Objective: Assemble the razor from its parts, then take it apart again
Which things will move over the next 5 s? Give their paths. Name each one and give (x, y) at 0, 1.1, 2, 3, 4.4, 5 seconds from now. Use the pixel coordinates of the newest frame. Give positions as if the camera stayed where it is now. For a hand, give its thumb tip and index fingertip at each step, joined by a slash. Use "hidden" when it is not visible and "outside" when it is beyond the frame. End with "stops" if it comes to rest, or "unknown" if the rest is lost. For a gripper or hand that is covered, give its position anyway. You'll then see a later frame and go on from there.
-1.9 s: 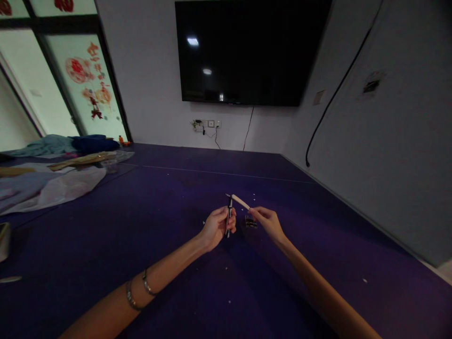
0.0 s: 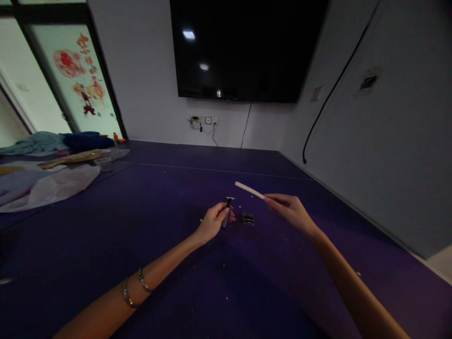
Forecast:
black and silver razor handle: (227, 213) (227, 213) (229, 215) (229, 214) (226, 223) (227, 226)
cream toothbrush: (254, 192) (233, 229) (239, 219) (240, 224) (246, 209) (245, 212)
left hand: (232, 209)/(233, 209) (232, 210)/(233, 213) (233, 212)/(233, 217) (234, 212)/(233, 216) (230, 217)/(231, 220) (231, 219)/(232, 222)
right hand: (266, 200)/(261, 198) (235, 240)/(230, 246) (238, 239)/(233, 243) (239, 238)/(235, 243) (255, 211)/(256, 219) (255, 213)/(255, 219)

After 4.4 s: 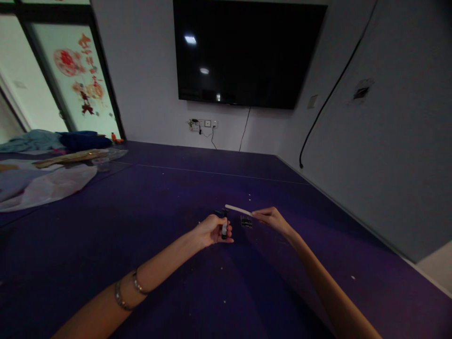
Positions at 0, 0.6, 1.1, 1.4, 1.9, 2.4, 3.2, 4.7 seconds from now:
black and silver razor handle: (225, 226) (225, 229) (225, 231) (225, 230) (226, 230) (224, 217) (226, 215) (228, 224)
cream toothbrush: (244, 212) (244, 215) (244, 215) (247, 214) (248, 215) (265, 198) (242, 238) (239, 241)
left hand: (228, 220)/(230, 223) (229, 221)/(231, 225) (230, 223)/(232, 226) (231, 221)/(231, 225) (228, 222)/(232, 226) (226, 211)/(228, 213) (231, 209)/(230, 212) (231, 219)/(232, 222)
right hand: (253, 214)/(253, 222) (253, 216)/(253, 222) (252, 216)/(250, 219) (256, 216)/(254, 220) (257, 216)/(256, 221) (266, 200)/(261, 201) (240, 231)/(242, 234) (248, 221)/(246, 221)

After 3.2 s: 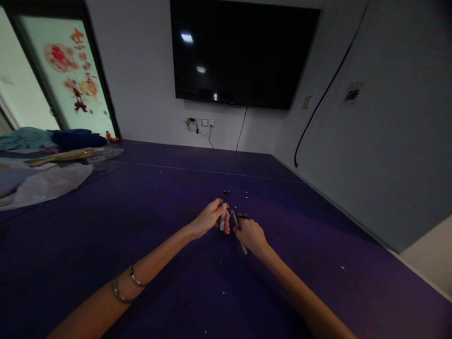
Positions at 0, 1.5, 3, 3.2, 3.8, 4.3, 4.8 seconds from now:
black and silver razor handle: (224, 211) (226, 220) (228, 213) (230, 216) stops
razor blade cartridge: hidden (242, 216) (236, 202) (234, 202) stops
left hand: (229, 205)/(228, 208) (229, 216)/(229, 218) (234, 222)/(229, 218) (237, 224)/(232, 221) stops
right hand: (238, 227)/(239, 230) (245, 218)/(243, 218) (242, 203)/(239, 196) (240, 204)/(235, 196) stops

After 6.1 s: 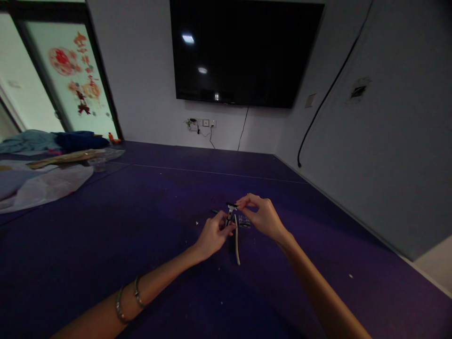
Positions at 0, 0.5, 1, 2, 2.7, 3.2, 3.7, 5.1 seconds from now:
black and silver razor handle: (229, 218) (220, 207) (219, 211) (224, 231) (227, 234) stops
razor blade cartridge: (232, 204) (228, 195) (222, 190) (228, 215) (227, 215) (227, 215) (227, 215) hidden
dark razor blade cartridge: (214, 212) hidden hidden (216, 213) (216, 211) (217, 211) (221, 207) (245, 217)
left hand: (236, 224)/(232, 223) (226, 211)/(224, 210) (224, 205)/(229, 207) (211, 211)/(213, 216) (213, 211)/(216, 210) (213, 210)/(216, 212) (217, 205)/(219, 208) (240, 225)/(245, 214)
right hand: (241, 206)/(240, 209) (244, 198)/(241, 198) (220, 221)/(224, 231) (228, 231)/(231, 241) (250, 217)/(251, 226) (251, 213)/(252, 222) (248, 212)/(243, 212) (252, 217)/(248, 216)

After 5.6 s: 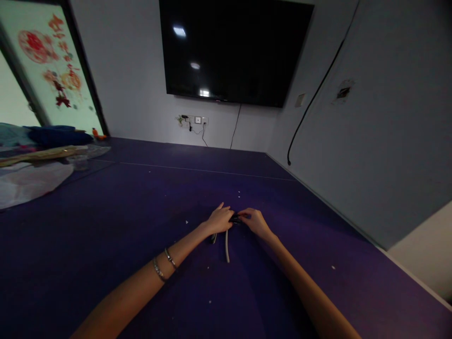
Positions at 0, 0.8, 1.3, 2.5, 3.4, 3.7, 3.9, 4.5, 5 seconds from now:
black and silver razor handle: (215, 235) (215, 235) (215, 235) (218, 226) (260, 227) (303, 232) (306, 235) stops
cream toothbrush: (227, 240) (227, 240) (227, 240) (227, 240) (228, 235) (228, 235) (228, 235) (233, 229) (264, 237)
razor blade cartridge: hidden hidden hidden (218, 213) (254, 204) (290, 217) (294, 221) stops
left hand: (231, 223)/(234, 218) (232, 225)/(235, 221) (233, 226)/(236, 219) (218, 233)/(212, 235) (236, 241)/(227, 243) (232, 240)/(221, 243) (231, 238)/(222, 241) (233, 231)/(227, 237) (257, 242)/(249, 242)
right hand: (241, 216)/(237, 215) (242, 218)/(236, 217) (245, 216)/(240, 215) (246, 217)/(241, 216) (257, 221)/(254, 218) (298, 229)/(296, 228) (302, 232)/(300, 231) (277, 230)/(275, 222) (261, 224)/(259, 217)

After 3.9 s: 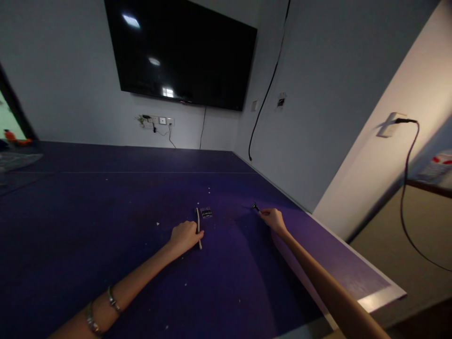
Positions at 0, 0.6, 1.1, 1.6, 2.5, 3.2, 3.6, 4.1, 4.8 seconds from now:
cream toothbrush: (198, 228) (202, 221) (227, 221) (270, 213) (271, 220) stops
razor cartridge tray: (206, 213) (206, 213) (206, 213) (206, 213) (223, 220) (263, 209) (277, 214) stops
left hand: (203, 231)/(195, 236) (203, 224)/(199, 231) (224, 227)/(218, 230) (205, 217)/(203, 206) (222, 226)/(225, 210) (208, 223)/(210, 212) (195, 221)/(196, 215) (194, 223)/(196, 216) (187, 219)/(190, 213)
right hand: (260, 214)/(259, 214) (240, 215)/(239, 210) (225, 212)/(225, 207) (268, 210)/(266, 211) (237, 228)/(233, 208) (267, 215)/(261, 198) (282, 217)/(273, 202) (282, 218)/(270, 202) (251, 208)/(244, 196)

